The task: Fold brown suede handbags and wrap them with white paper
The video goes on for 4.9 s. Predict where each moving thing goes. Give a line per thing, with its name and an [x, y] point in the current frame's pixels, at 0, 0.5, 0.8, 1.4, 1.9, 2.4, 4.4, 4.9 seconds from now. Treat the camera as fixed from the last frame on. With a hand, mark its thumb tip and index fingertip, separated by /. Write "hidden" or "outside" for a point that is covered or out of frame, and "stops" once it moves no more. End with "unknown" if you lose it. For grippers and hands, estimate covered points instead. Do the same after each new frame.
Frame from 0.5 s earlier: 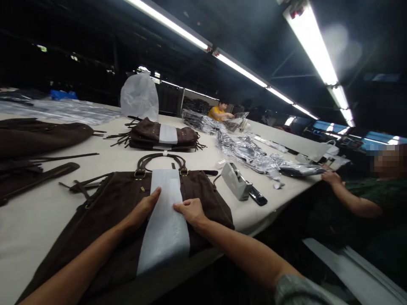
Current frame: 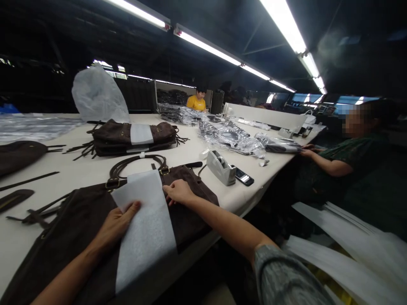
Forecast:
white paper strip: [145, 225] [140, 222] [144, 223] [145, 227] [146, 226] [148, 233] hidden hidden
right hand: [162, 190]/[166, 197] [161, 211]/[165, 214] [166, 216]/[168, 218] [166, 219]/[163, 225] [169, 216]/[165, 218] [143, 203]/[145, 190] [227, 162]/[228, 164] [236, 174]/[235, 178]

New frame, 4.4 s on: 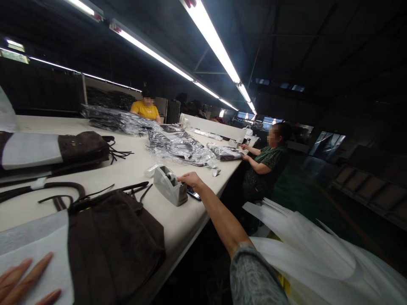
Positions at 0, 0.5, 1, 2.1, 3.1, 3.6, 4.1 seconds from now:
piece of clear tape: hidden [185, 192] [125, 219] [42, 244] [46, 231] stops
piece of clear tape: hidden hidden hidden hidden hidden [184, 188] [159, 200]
right hand: [177, 180]/[178, 182] [187, 192]/[187, 197] [122, 214]/[125, 219] [28, 253]/[46, 243] [175, 181]/[179, 184] [186, 187]/[187, 193] [157, 197]/[158, 204]

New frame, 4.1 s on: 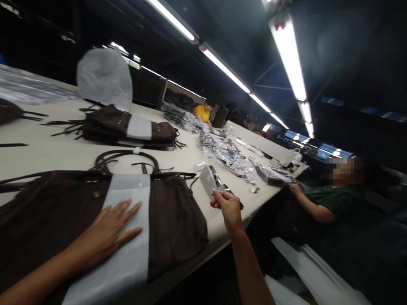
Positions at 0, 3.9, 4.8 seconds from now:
white paper strip: [121, 237] [120, 228] [120, 243]
piece of clear tape: [212, 195] [129, 195] hidden
piece of clear tape: hidden [225, 193] [114, 193]
right hand: [211, 192]/[209, 198] [227, 194]/[226, 199] [113, 187]/[111, 190]

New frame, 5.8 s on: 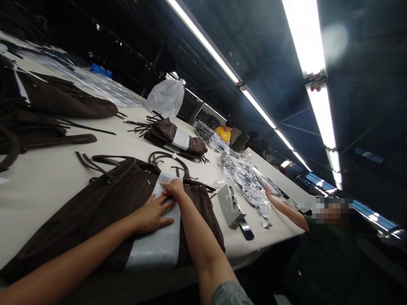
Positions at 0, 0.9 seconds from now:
right hand: [158, 184]/[162, 189] [174, 213]/[178, 199]

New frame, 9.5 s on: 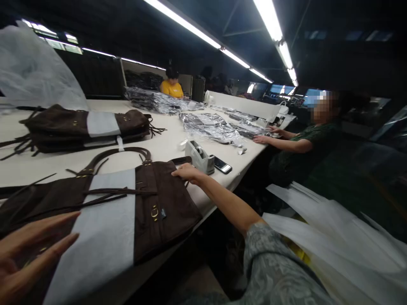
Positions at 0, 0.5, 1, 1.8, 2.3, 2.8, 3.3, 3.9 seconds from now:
brown suede handbag: [105, 220] [118, 216] [129, 213] [123, 218] [118, 220] [89, 226] [92, 235] [96, 239]

